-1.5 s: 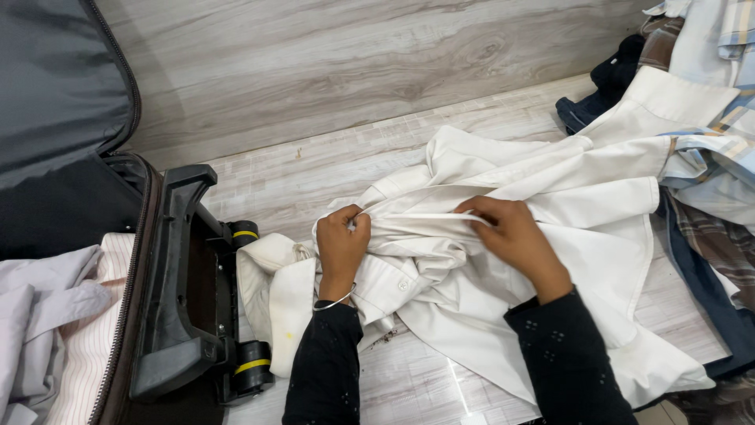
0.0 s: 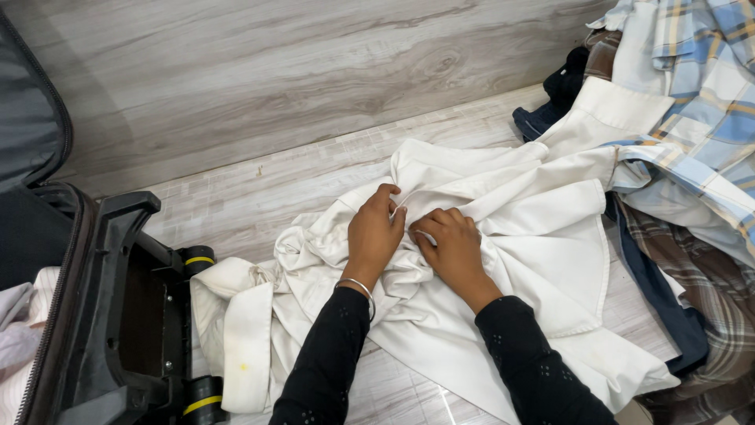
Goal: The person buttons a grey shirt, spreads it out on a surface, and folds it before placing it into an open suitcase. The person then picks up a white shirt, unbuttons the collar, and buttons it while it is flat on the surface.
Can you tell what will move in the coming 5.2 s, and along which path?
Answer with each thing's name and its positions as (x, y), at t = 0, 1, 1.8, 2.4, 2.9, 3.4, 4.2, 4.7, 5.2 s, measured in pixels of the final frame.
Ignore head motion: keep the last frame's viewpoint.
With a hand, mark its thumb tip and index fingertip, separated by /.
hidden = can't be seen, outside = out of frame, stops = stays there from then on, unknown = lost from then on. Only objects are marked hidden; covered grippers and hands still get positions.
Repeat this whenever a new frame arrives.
white long-sleeved shirt: (425, 262) (423, 262) (423, 264) (424, 263) (422, 262) (422, 265) (407, 260) stops
left hand: (404, 209)/(397, 195) (409, 220)/(409, 223) (410, 231)/(411, 220) (408, 233)/(408, 224) (414, 236)/(405, 228) (402, 241)/(403, 232) (353, 230)/(348, 242) (355, 229)/(351, 238) (352, 231)/(348, 232)
right hand: (414, 238)/(414, 232) (415, 234)/(421, 228) (416, 233)/(421, 216) (417, 233)/(429, 229) (424, 230)/(428, 228) (408, 238)/(409, 223) (419, 248)/(418, 237) (423, 251)/(425, 244) (414, 247)/(416, 234)

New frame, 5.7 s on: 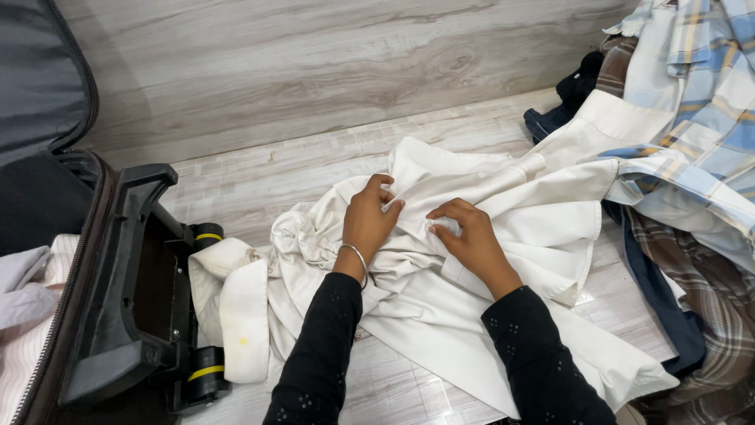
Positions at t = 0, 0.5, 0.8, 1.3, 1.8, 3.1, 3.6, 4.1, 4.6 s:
white long-sleeved shirt: (418, 250) (422, 249) (421, 250) (421, 250) (422, 251) (419, 249) (417, 250) (388, 227) (368, 222)
left hand: (405, 201)/(397, 185) (410, 214)/(422, 211) (408, 215)/(421, 212) (423, 224)/(421, 213) (421, 223)/(415, 223) (383, 204)/(387, 203) (409, 228)/(411, 230) (257, 196)/(276, 189) (330, 182)/(264, 174)
right hand: (431, 229)/(431, 218) (434, 216)/(437, 209) (432, 221)/(434, 214) (432, 223)/(436, 201) (432, 223)/(438, 217) (442, 230)/(439, 217) (476, 205)/(471, 194) (538, 284)/(539, 268) (537, 322)/(537, 323)

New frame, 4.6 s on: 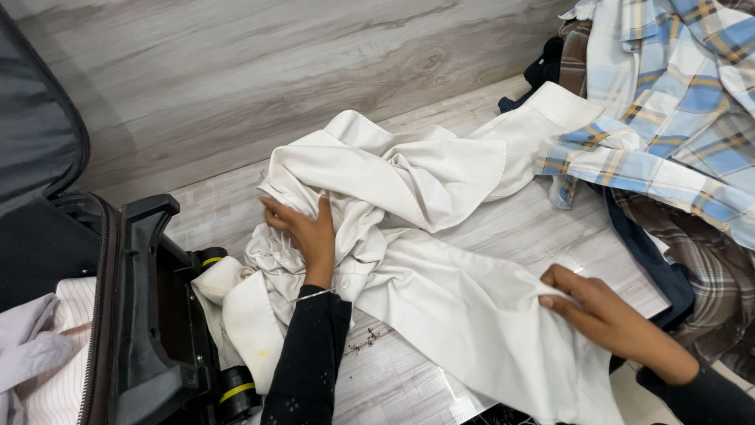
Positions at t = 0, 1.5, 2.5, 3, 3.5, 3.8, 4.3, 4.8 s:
white long-sleeved shirt: (368, 227) (344, 212) (339, 219) stops
left hand: (326, 194)/(261, 193) (345, 288)/(355, 273) (475, 254)/(464, 240) (474, 248)/(464, 249) (472, 242)/(465, 244) (468, 242)/(464, 247) (470, 242)/(465, 237) (467, 242)/(467, 236)
right hand: (542, 300)/(542, 302) (563, 294)/(540, 270) (477, 241)/(480, 235) stops

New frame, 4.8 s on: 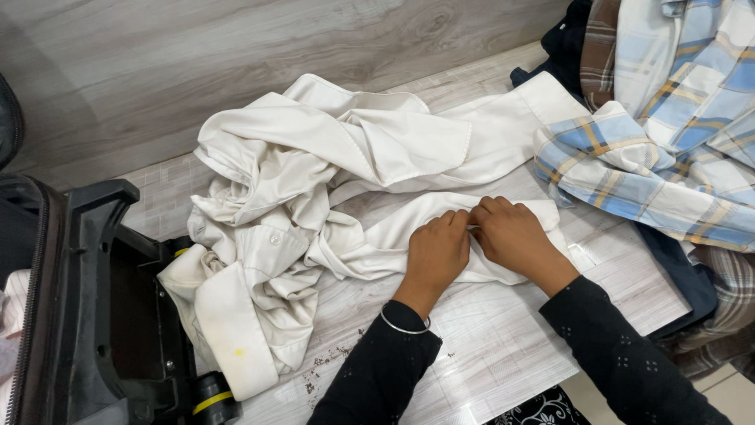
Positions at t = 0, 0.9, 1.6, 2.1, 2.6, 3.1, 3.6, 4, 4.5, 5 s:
left hand: (465, 232)/(464, 225) (466, 230)/(469, 213) (465, 235)/(472, 206) (476, 233)/(469, 226) (405, 226)/(415, 209) (467, 243)/(458, 245) (458, 252)/(461, 231) (457, 253)/(461, 244) (457, 252)/(459, 243) (461, 251)/(460, 231)
right hand: (476, 233)/(477, 225) (475, 230)/(476, 221) (481, 220)/(484, 216) (480, 222)/(484, 218) (477, 226)/(474, 209) (476, 229)/(471, 213) (480, 229)/(479, 224) (482, 234)/(479, 226) stops

